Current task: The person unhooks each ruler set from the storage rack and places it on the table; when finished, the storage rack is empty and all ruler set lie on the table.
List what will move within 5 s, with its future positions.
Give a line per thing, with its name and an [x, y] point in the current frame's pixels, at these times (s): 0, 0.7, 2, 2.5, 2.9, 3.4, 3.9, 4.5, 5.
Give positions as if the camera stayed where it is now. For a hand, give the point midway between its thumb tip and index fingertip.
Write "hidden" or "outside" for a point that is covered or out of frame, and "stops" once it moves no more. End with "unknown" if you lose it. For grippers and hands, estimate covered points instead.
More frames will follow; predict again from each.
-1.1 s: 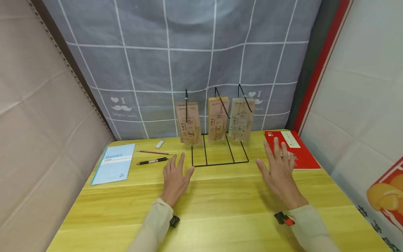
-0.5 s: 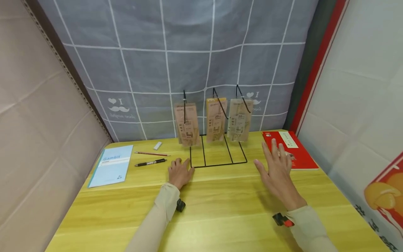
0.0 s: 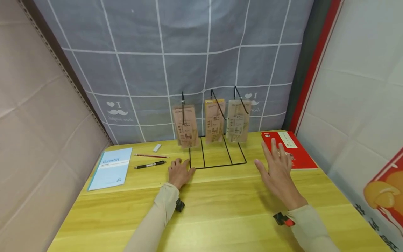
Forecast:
grey ruler set packet: [238, 122] [238, 122] [239, 127] [242, 136] [246, 144] [270, 171] [296, 192] [305, 207] [302, 206]
right hand: [259, 152] [255, 124] [250, 120] [253, 127] [258, 135] [281, 154] [306, 173] [311, 190] [308, 191]

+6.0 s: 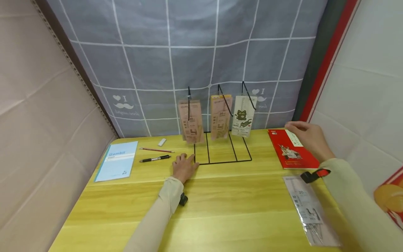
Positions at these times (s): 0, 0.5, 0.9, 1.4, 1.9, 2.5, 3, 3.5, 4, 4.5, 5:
white ruler set with black cats: [244, 116] [244, 116] [243, 116] [244, 121] [248, 132] [251, 138] [260, 158] [270, 186] [271, 194] [272, 197] [270, 199]
right hand: [288, 125] [257, 113] [252, 112] [254, 115] [258, 125] [262, 134] [269, 150] [278, 174] [277, 183] [277, 187] [279, 179]

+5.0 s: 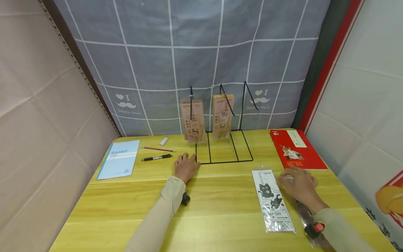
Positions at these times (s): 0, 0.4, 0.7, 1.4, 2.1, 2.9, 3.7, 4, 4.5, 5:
pink ruler set packet: [222, 118] [222, 118] [222, 118] [221, 118] [221, 121] [228, 133] [236, 150] [238, 166] [240, 188] [244, 201]
right hand: [280, 179] [265, 142] [243, 119] [230, 109] [231, 111] [239, 123] [247, 139] [249, 153] [248, 173] [249, 184]

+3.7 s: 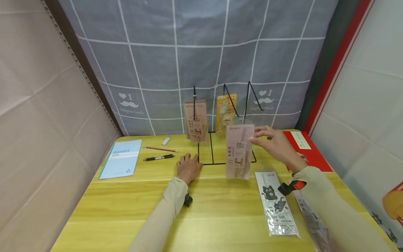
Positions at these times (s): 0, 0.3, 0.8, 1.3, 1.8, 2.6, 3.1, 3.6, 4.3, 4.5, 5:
pink ruler set packet: [239, 151] [241, 167] [243, 191] [246, 204] stops
yellow duck ruler set: [226, 113] [226, 113] [226, 113] [226, 113] [226, 113] [226, 113] [226, 113] [226, 114] [229, 118] [229, 122] [233, 135]
right hand: [251, 140] [253, 155] [252, 174] [253, 186] [254, 188] [251, 164] [242, 118] [235, 108] [235, 113] [236, 115] [240, 129]

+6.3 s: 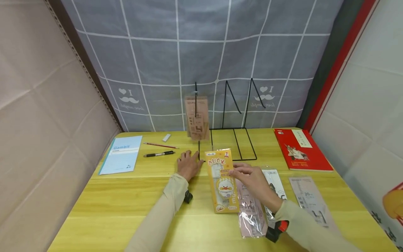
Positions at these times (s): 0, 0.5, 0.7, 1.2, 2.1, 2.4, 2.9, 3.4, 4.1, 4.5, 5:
yellow duck ruler set: [222, 181] [219, 197] [221, 201] [221, 206] stops
left hand: [201, 156] [201, 156] [201, 156] [201, 156] [201, 156] [201, 156] [201, 157] [200, 157] [201, 157] [188, 133] [192, 117]
right hand: [229, 173] [225, 186] [227, 189] [226, 195] [243, 159] [252, 144] [249, 150] stops

